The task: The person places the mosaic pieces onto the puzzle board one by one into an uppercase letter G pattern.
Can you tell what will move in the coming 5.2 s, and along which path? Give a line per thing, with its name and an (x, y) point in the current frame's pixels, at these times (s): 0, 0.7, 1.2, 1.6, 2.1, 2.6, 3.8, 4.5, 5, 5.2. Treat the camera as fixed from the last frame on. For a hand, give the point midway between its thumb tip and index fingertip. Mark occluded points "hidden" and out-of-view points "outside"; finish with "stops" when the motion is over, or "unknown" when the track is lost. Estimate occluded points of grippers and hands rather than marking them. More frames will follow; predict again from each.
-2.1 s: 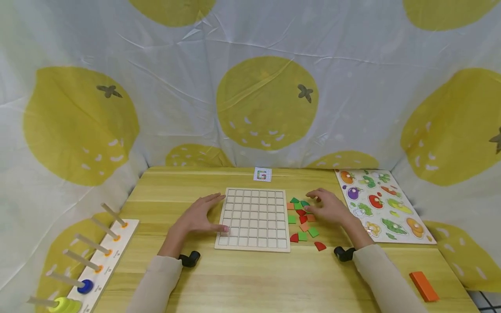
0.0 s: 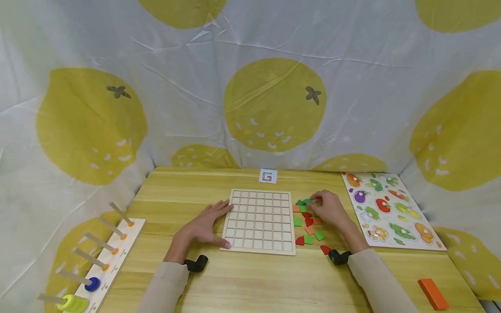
dark green quarter-circle tile: (308, 202) (282, 198) (261, 200) (250, 200) (244, 201) stops
right hand: (305, 203) (279, 200) (258, 201) (246, 201) (241, 201) (240, 202) (297, 203) (318, 213) stops

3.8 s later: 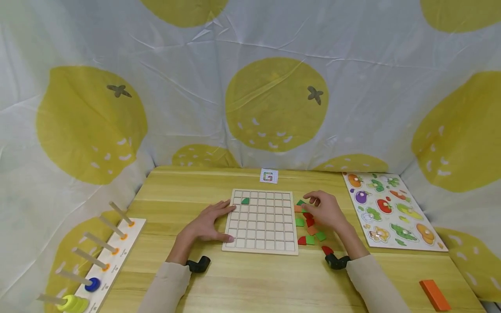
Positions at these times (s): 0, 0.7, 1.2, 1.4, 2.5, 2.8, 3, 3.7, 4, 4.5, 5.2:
light green square tile: hidden (320, 213) (320, 214) (320, 213) (295, 199) (281, 199) (271, 199) (256, 201) stops
right hand: (298, 203) (319, 213) (318, 216) (318, 215) (292, 202) (277, 202) (269, 202) (252, 202) (250, 202) (252, 200) (279, 202)

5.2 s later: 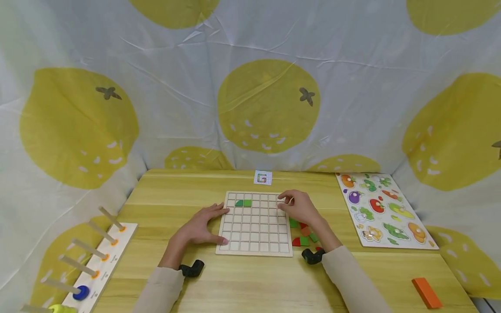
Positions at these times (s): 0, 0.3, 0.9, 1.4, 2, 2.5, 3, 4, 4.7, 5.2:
orange square tile: hidden hidden (292, 211) (292, 210) (292, 209) (286, 206) (273, 205) (257, 203) stops
right hand: (273, 203) (284, 208) (286, 211) (287, 211) (289, 211) (281, 209) (269, 206) (251, 204) (253, 203) (274, 203)

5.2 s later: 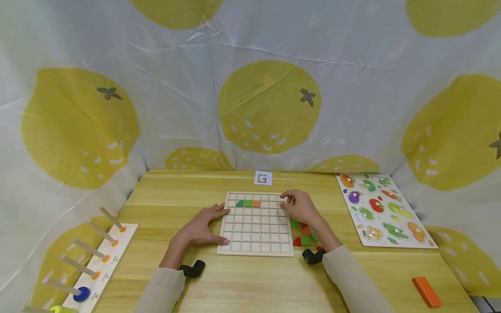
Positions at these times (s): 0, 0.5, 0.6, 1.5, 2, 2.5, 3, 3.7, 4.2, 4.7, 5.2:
dark green quarter-circle tile: (300, 204) (300, 204) (300, 203) (294, 203) (294, 202) (294, 200) (283, 198) (268, 200) (264, 202) stops
right hand: (275, 203) (292, 205) (294, 205) (288, 205) (288, 205) (288, 202) (277, 201) (261, 203) (258, 205) (258, 206) (265, 204)

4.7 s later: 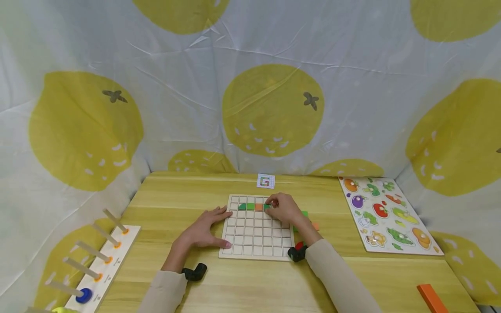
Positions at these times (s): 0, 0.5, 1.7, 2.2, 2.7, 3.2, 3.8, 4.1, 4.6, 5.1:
light green square tile: (305, 214) hidden (304, 214) (309, 212) (309, 212) (299, 210) (271, 211) (262, 211) (248, 210) (243, 211)
right hand: (260, 209) (267, 207) (302, 215) (307, 213) (307, 213) (296, 212) (268, 214) (257, 214) (244, 212) (239, 213)

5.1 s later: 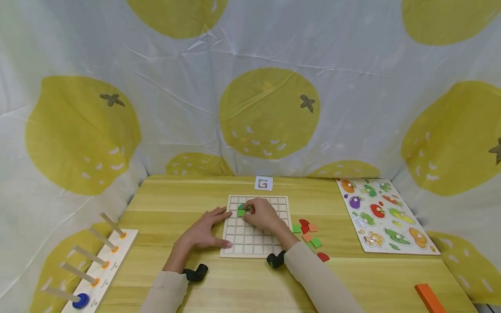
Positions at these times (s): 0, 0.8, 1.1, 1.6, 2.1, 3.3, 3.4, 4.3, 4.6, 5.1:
orange square tile: (313, 228) (313, 228) (313, 228) hidden hidden (315, 227) (315, 227) (289, 217) (273, 219) (253, 219)
right hand: (237, 215) (239, 213) (253, 212) (279, 215) (295, 220) (312, 229) (312, 229) (286, 221) (270, 221) (250, 222)

